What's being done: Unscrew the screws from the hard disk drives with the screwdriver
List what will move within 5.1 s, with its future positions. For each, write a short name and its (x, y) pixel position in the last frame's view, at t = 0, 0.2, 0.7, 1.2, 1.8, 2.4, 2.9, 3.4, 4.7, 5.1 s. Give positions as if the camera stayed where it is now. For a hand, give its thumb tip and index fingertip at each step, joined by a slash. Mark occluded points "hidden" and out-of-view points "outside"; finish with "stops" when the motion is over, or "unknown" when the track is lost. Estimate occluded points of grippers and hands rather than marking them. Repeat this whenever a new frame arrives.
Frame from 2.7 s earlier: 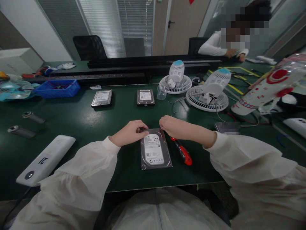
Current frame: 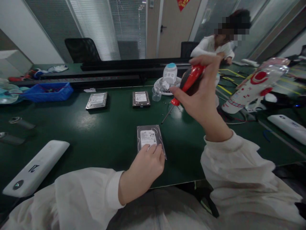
red and black screwdriver: (181, 93) (169, 102) (168, 101) (169, 101) (163, 98) (163, 97) (163, 99) (162, 99) (177, 149) (177, 148)
right hand: (172, 87)/(186, 64) (163, 98)/(168, 81) (164, 98)/(169, 82) (162, 99)/(169, 78) (155, 92)/(161, 87) (157, 87)/(154, 84) (153, 93)/(150, 81) (157, 93)/(151, 84) (167, 135)/(167, 135) (158, 125)/(159, 126)

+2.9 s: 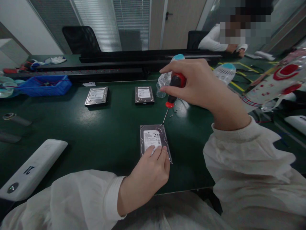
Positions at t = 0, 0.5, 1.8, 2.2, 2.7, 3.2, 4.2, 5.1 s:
red and black screwdriver: (172, 96) (171, 97) (185, 153) stops
right hand: (161, 89)/(157, 75) (166, 90)/(158, 78) (173, 137)/(173, 137) (163, 124)/(164, 126) (164, 124)/(163, 129) (163, 124)/(162, 128) (162, 123)/(162, 128) (161, 124)/(165, 128)

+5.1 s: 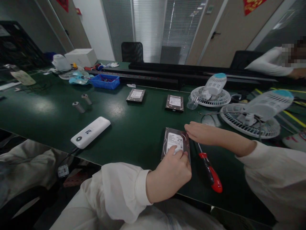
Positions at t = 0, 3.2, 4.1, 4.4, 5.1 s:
red and black screwdriver: (207, 164) (265, 123) (220, 125) (219, 126) (212, 125)
left hand: (187, 164)/(186, 161) (179, 168)/(178, 165) (176, 163)/(177, 161) stops
right hand: (187, 132)/(190, 138) (242, 122)/outside (213, 126)/(243, 98) (211, 125)/(236, 100) (211, 112)/(217, 102)

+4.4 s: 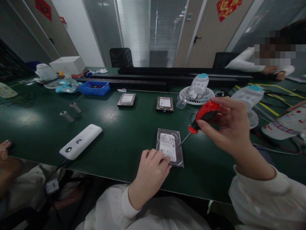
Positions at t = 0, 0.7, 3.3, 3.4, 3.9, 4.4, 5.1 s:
left hand: (169, 162)/(169, 160) (169, 163)/(170, 160) (187, 197)/(187, 198) (190, 187)/(188, 189) (187, 180)/(174, 181) (186, 183)/(172, 182) (186, 183)/(173, 183)
right hand: (195, 122)/(209, 98) (193, 111)/(199, 101) (198, 111)/(190, 100) (197, 112)/(191, 101) (199, 111)/(204, 107) (202, 108)/(197, 102) (198, 110)/(187, 103)

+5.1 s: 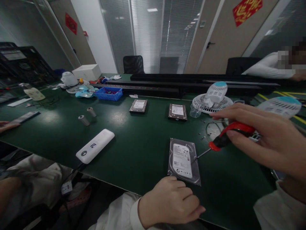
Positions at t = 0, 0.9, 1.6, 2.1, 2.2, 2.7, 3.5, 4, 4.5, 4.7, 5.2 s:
right hand: (224, 128)/(209, 118) (221, 129)/(219, 113) (223, 130)/(214, 114) (223, 128)/(211, 115) (222, 127)/(211, 114) (218, 128)/(213, 107) (226, 132)/(221, 118) (227, 128)/(211, 117) (219, 133)/(219, 123) (219, 132)/(223, 120) (223, 128)/(217, 126)

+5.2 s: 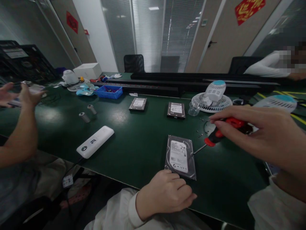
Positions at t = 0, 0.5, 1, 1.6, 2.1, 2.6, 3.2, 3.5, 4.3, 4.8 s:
right hand: (216, 122)/(210, 121) (211, 122)/(215, 105) (216, 129)/(216, 115) (219, 123)/(206, 112) (218, 120)/(201, 105) (210, 121)/(203, 106) (217, 127)/(203, 110) (216, 127)/(208, 111) (213, 125)/(213, 122) (213, 126)/(213, 122)

